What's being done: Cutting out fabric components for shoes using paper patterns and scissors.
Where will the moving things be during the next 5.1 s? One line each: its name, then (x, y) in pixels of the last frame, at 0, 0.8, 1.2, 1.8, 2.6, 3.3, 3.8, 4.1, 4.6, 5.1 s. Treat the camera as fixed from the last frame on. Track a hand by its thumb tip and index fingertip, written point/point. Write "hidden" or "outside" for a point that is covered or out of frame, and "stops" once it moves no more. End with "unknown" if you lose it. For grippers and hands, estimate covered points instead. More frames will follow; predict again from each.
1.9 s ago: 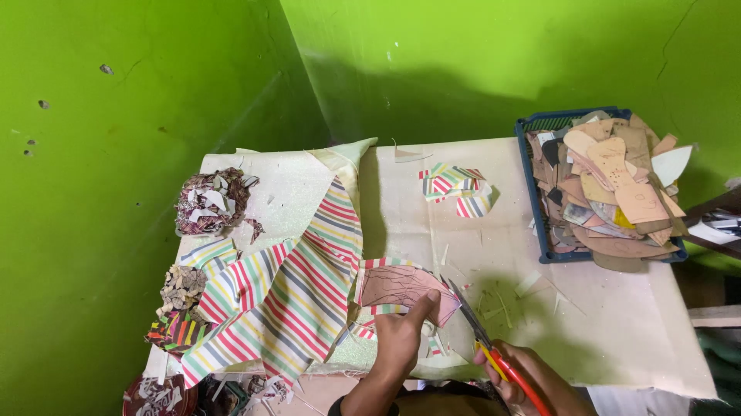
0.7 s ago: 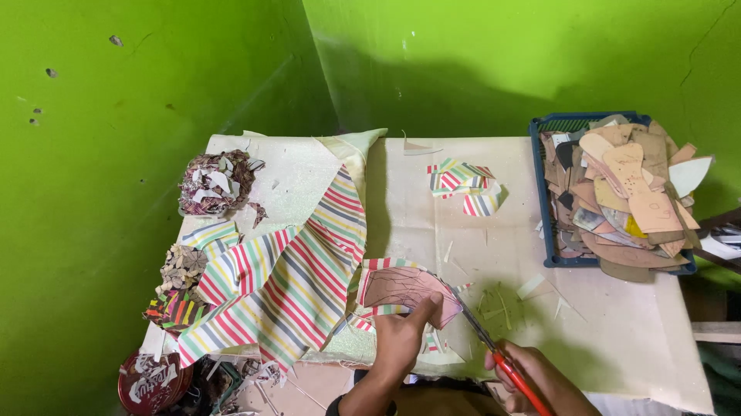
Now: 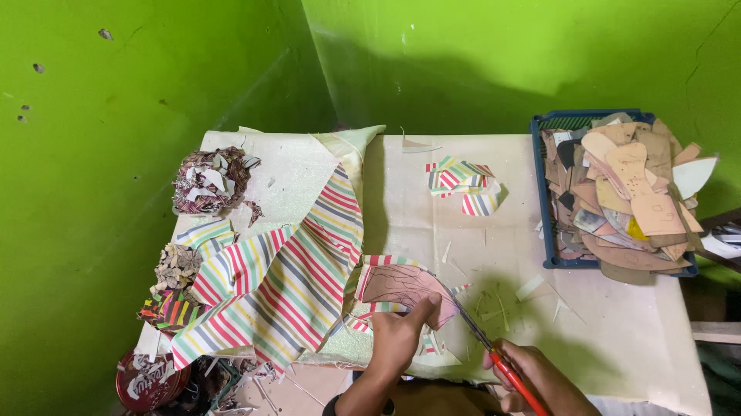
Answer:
scissors with red and yellow handles: (489, 347) (480, 337) (478, 325) (479, 312) (479, 309) (502, 291) (492, 268) (489, 272) (488, 277) (478, 307)
pink paper pattern on striped fabric piece: (406, 287) (402, 275) (401, 259) (408, 245) (412, 248) (423, 260) (432, 266) (433, 267) (429, 267) (426, 268)
left hand: (434, 298)/(433, 297) (430, 287)/(429, 290) (431, 273)/(427, 277) (438, 261)/(434, 260) (443, 265)/(437, 264) (451, 279)/(444, 276) (445, 270)/(445, 267) (446, 270)/(444, 266) (439, 268)/(435, 265) (436, 270)/(431, 266)
right hand: (494, 360)/(487, 370) (483, 388)/(480, 361) (474, 373)/(476, 348) (489, 362)/(473, 334) (476, 357)/(478, 328) (481, 329)/(486, 294) (470, 297)/(479, 288) (469, 299)/(479, 291) (470, 306)/(480, 295) (470, 352)/(480, 302)

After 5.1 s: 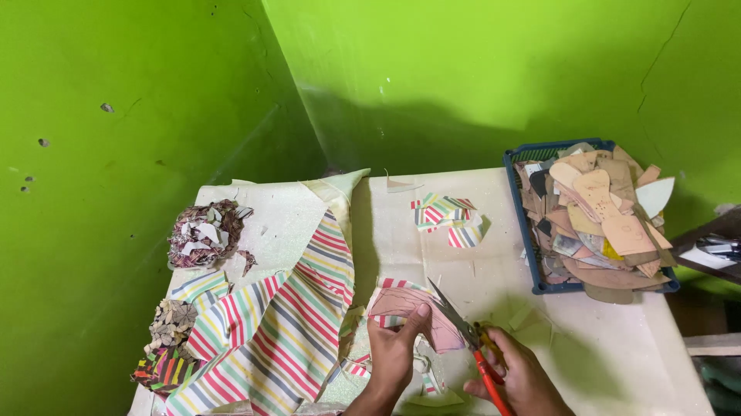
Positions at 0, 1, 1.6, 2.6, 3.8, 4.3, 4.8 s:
scissors with red and yellow handles: (474, 343) (474, 359) (469, 375) (471, 383) (469, 376) (471, 377) (500, 371)
pink paper pattern on striped fabric piece: (417, 309) (413, 331) (410, 352) (407, 359) (409, 357) (410, 357) (409, 347)
left hand: (426, 309)/(422, 306) (422, 330)/(419, 328) (421, 351)/(420, 349) (419, 359)/(420, 357) (422, 358)/(421, 357) (421, 360)/(420, 357) (415, 351)/(410, 341)
right hand: (470, 392)/(476, 338) (457, 400)/(487, 345) outside/(482, 358) outside/(479, 361) outside/(486, 361) outside/(488, 363) (497, 373)/(487, 370)

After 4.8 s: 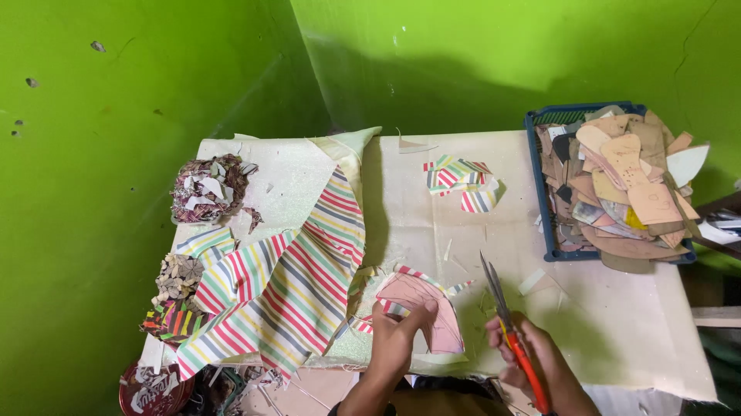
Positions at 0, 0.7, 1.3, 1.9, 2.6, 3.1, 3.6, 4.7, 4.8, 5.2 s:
scissors with red and yellow handles: (508, 328) (490, 292) (490, 310) (481, 320) (475, 305) (470, 303) (468, 299) stops
pink paper pattern on striped fabric piece: (425, 302) (436, 301) (430, 294) (426, 287) (428, 277) (423, 278) (421, 278) (424, 286) stops
left hand: (430, 306)/(425, 296) (436, 295)/(439, 292) (424, 281)/(427, 288) (422, 275)/(425, 274) (426, 266)/(429, 269) (422, 265)/(425, 269) (419, 268)/(422, 275) (425, 278)/(425, 284) stops
right hand: (506, 330)/(495, 327) (467, 326)/(476, 311) (500, 311)/(486, 320) (476, 365)/(475, 328) (462, 356)/(481, 297) (453, 349)/(479, 296) (450, 346)/(478, 294) (454, 350)/(484, 279) (454, 350)/(480, 275) (456, 345)/(484, 283)

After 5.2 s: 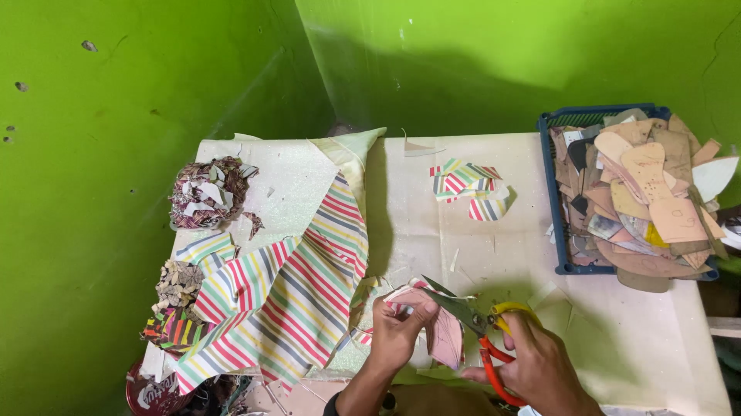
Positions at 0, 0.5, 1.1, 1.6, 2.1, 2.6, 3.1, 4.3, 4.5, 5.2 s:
scissors with red and yellow handles: (480, 324) (480, 327) (505, 340) (481, 345) (475, 347) (468, 349) (461, 350) (461, 345) (463, 346) (472, 335)
pink paper pattern on striped fabric piece: (434, 315) (438, 322) (427, 314) (436, 326) (429, 328) (421, 331) (410, 336) (412, 347) (412, 349) (416, 353)
left hand: (433, 305)/(435, 312) (439, 312)/(439, 318) (423, 294)/(424, 282) (434, 304)/(435, 290) (428, 305)/(429, 294) (421, 308)/(420, 295) (411, 312)/(409, 303) (415, 324)/(417, 309) (417, 326)/(419, 309) (422, 331)/(421, 312)
right hand: (466, 377)/(498, 309) (465, 386)/(496, 315) (511, 397)/(492, 347) (485, 370)/(479, 364) (475, 376)/(480, 375) (472, 398)/(470, 373) (466, 400)/(466, 376) (456, 402)/(460, 361) (460, 406)/(464, 365) (467, 390)/(473, 345)

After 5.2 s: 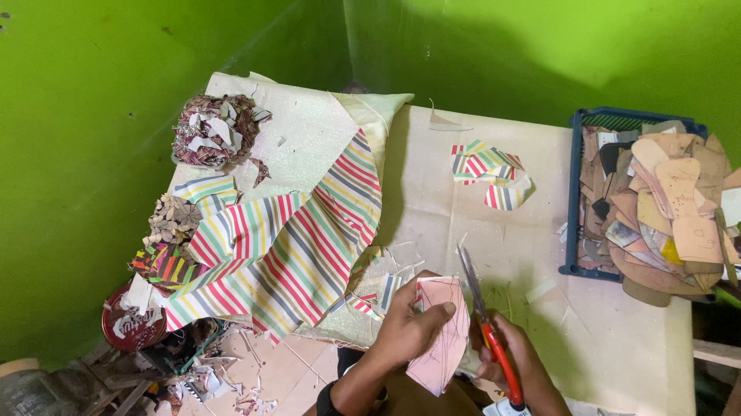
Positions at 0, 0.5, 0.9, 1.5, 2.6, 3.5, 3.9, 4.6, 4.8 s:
scissors with red and yellow handles: (484, 319) (485, 291) (495, 300) (459, 268) (471, 257) (529, 301) (571, 352) (601, 388) (604, 383)
pink paper pattern on striped fabric piece: (441, 328) (440, 321) (438, 301) (411, 313) (382, 257) (450, 268) (497, 297) (564, 316) (559, 313)
left hand: (451, 308)/(452, 289) (446, 298)/(446, 275) (437, 283)/(433, 260) (425, 300)/(428, 288) (317, 235)/(371, 245) (478, 287)/(477, 285) (532, 316)/(511, 294) (606, 332)/(587, 318) (602, 328)/(581, 315)
right hand: (473, 369)/(481, 329) (481, 316)/(485, 303) (483, 323)/(482, 309) (437, 288)/(445, 275) (429, 263)/(447, 261) (486, 297)/(501, 299) (543, 364)/(552, 350) outside/(565, 373) outside/(568, 370)

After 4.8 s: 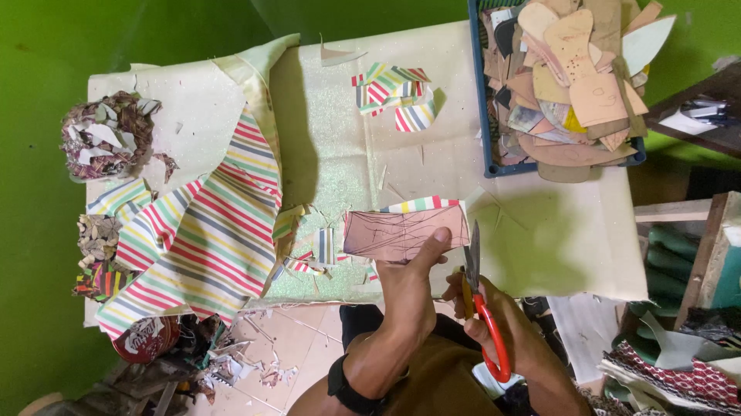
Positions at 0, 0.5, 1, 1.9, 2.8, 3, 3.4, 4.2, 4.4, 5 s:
scissors with red and yellow handles: (475, 287) (468, 285) (459, 287) (459, 293) (461, 298) (464, 299) (463, 298) (461, 293) (462, 292) (448, 290)
pink paper pattern on striped fabric piece: (405, 231) (397, 232) (386, 237) (384, 245) (386, 260) (389, 263) (392, 261) (389, 257) (388, 256) (375, 251)
left hand: (443, 234)/(432, 226) (433, 233)/(426, 227) (422, 236)/(413, 228) (420, 249)/(414, 242) (422, 267)/(415, 259) (426, 270)/(420, 264) (428, 269)/(423, 265) (425, 266)/(418, 260) (424, 265)/(419, 261) (413, 259)/(403, 248)
right hand: (465, 323)/(451, 283) (464, 323)/(443, 291) (453, 327)/(445, 312) (451, 335)/(448, 313) (459, 353)/(456, 323) (463, 362)/(455, 316) (476, 370)/(447, 310) (469, 362)/(453, 314) (466, 354)/(460, 318) (456, 355)/(436, 309)

